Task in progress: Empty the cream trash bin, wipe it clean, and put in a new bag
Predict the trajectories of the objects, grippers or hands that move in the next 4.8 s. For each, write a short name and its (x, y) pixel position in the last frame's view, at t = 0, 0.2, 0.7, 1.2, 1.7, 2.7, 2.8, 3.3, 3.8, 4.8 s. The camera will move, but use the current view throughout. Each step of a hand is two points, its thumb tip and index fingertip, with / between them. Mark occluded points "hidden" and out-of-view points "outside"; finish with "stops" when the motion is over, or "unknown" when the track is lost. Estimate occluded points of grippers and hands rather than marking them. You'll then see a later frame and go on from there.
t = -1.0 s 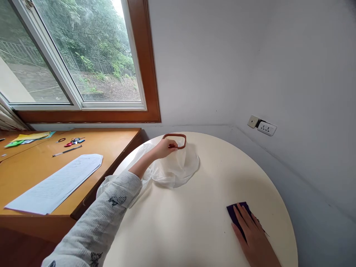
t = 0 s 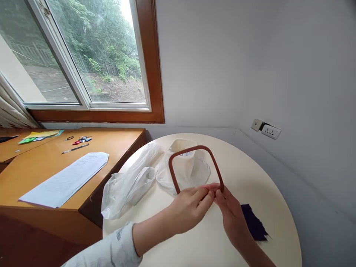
brown bin rim ring: (196, 172) (198, 177) (200, 203) (179, 147) (182, 146) (181, 148) (181, 148) (183, 149) (180, 146) (176, 141)
purple cloth: (252, 222) (252, 222) (252, 222) (252, 222) (252, 222) (252, 222) (252, 222) (252, 222) (252, 222) (160, 196)
left hand: (210, 202)/(215, 197) (204, 209)/(209, 200) (182, 219)/(178, 220) (187, 166)/(183, 169) (190, 155)/(186, 158) (189, 157)/(188, 159) (185, 150)/(186, 150) (184, 148)/(182, 143) (177, 156)/(176, 157) (150, 184)/(156, 174)
right hand: (217, 190)/(207, 183) (221, 176)/(213, 179) (214, 174)/(203, 175) (219, 178)/(210, 172) (220, 187)/(211, 182) (181, 142)/(180, 136) (181, 143)/(179, 137) (181, 140)/(180, 136) (228, 194)/(225, 177) (151, 198)/(157, 184)

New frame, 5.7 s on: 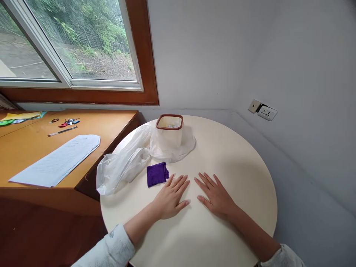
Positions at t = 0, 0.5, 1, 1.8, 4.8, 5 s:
brown bin rim ring: (170, 122) (170, 122) (170, 122) (168, 122) (229, 136) (232, 147)
cream trash bin: (170, 133) (170, 133) (170, 133) (170, 133) (180, 157) (183, 155)
white bag with paper trash: (172, 142) (172, 142) (172, 142) (172, 142) (185, 168) (185, 168)
left hand: (189, 203)/(192, 181) (189, 201)/(192, 180) (188, 200)/(192, 181) (167, 180)/(169, 183) (181, 175)/(167, 149) (181, 173)/(168, 148)
right hand: (199, 196)/(195, 179) (199, 196)/(195, 179) (199, 196)/(195, 179) (173, 132)/(169, 128) (225, 146)/(225, 147) (226, 156)/(225, 157)

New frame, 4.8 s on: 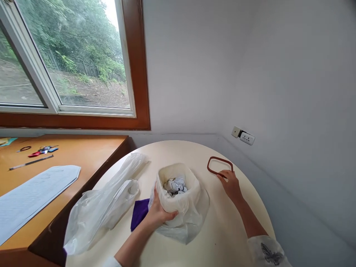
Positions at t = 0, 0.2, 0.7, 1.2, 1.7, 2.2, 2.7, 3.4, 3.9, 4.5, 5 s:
brown bin rim ring: (220, 167) (225, 178) (228, 179) (234, 189) stops
cream trash bin: (177, 197) (178, 195) (180, 194) (182, 193) (183, 208) stops
white bag with paper trash: (180, 202) (180, 203) (180, 202) (181, 202) (179, 203) (180, 191) (181, 185) (178, 170) (182, 169) (182, 164) (184, 170)
left hand: (176, 212)/(160, 180) (176, 210)/(161, 180) (176, 209)/(161, 178) (176, 213)/(160, 178) (155, 187)/(154, 180) (155, 179)/(152, 182) (131, 181)/(135, 176) (131, 153)/(123, 159) (175, 131)/(171, 129) (196, 166)/(189, 146) (189, 157)/(187, 158)
right hand: (218, 175)/(218, 175) (220, 184)/(219, 186) (221, 189)/(220, 186) (209, 191)/(208, 190) (210, 186)/(208, 189) (205, 168)/(203, 163) (230, 171)/(229, 167) (224, 158)/(219, 158) (182, 146)/(183, 132) (180, 122)/(181, 126) (213, 123)/(214, 114)

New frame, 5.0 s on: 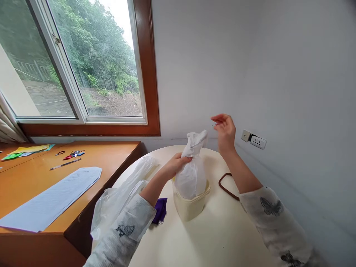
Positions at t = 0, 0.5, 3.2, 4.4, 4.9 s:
white bag with paper trash: (191, 171) (192, 178) (170, 197) (186, 217) (186, 218)
left hand: (195, 158)/(193, 160) (199, 163)/(198, 168) (181, 167)/(184, 170) (195, 208)/(186, 174) (197, 215)/(189, 184)
right hand: (215, 127)/(216, 120) (195, 172)/(190, 164) (184, 174)/(182, 174) (189, 203)/(186, 201) (183, 197)/(181, 197)

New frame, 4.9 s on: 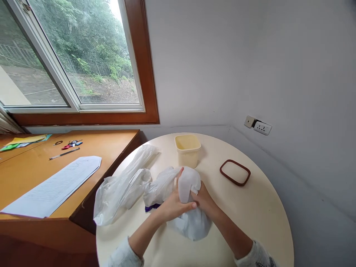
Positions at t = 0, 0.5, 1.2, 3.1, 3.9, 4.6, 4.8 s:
white bag with paper trash: (186, 206) (186, 208) (181, 219) (193, 196) (187, 186) (193, 190) (194, 193)
left hand: (197, 204)/(189, 172) (191, 177)/(192, 169) (190, 193)/(195, 174) (192, 179)/(190, 180) unknown
right hand: (183, 186)/(181, 185) (185, 198)/(178, 194) (184, 198)/(177, 186) (197, 176)/(194, 176) (183, 184)/(183, 183) (194, 174)/(192, 178) (195, 174)/(193, 177)

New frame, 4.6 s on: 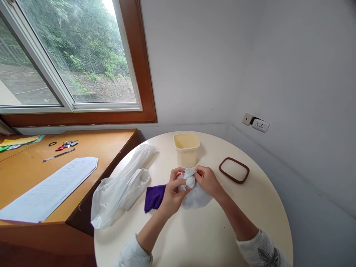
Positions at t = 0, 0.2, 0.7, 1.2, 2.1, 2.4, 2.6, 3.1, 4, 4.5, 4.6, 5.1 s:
purple cloth: (155, 197) (155, 197) (155, 197) (155, 197) (155, 197) (155, 197) (155, 197) (159, 196) (173, 206) (183, 197) (190, 195) (200, 184)
white bag with paper trash: (194, 190) (195, 193) (195, 196) (194, 194) (213, 145) stops
left hand: (191, 186)/(192, 190) (195, 189)/(192, 190) (193, 187)/(191, 196) (186, 177)/(191, 172) (183, 190)/(185, 180) (182, 190)/(185, 180) (182, 190)/(185, 181) (158, 190)/(164, 190) (162, 192)/(165, 188) (181, 161)/(174, 136) (184, 159)/(176, 135) (187, 153)/(169, 137)
right hand: (194, 173)/(192, 177) (195, 173)/(193, 176) (192, 186)/(193, 186) (189, 188)/(183, 185) (211, 137)/(212, 135) (221, 134)/(224, 129) (234, 127)/(237, 118) (209, 178)/(203, 177) (174, 223)/(170, 207) (188, 193)/(185, 195) (194, 184)/(190, 184) (202, 177)/(199, 174)

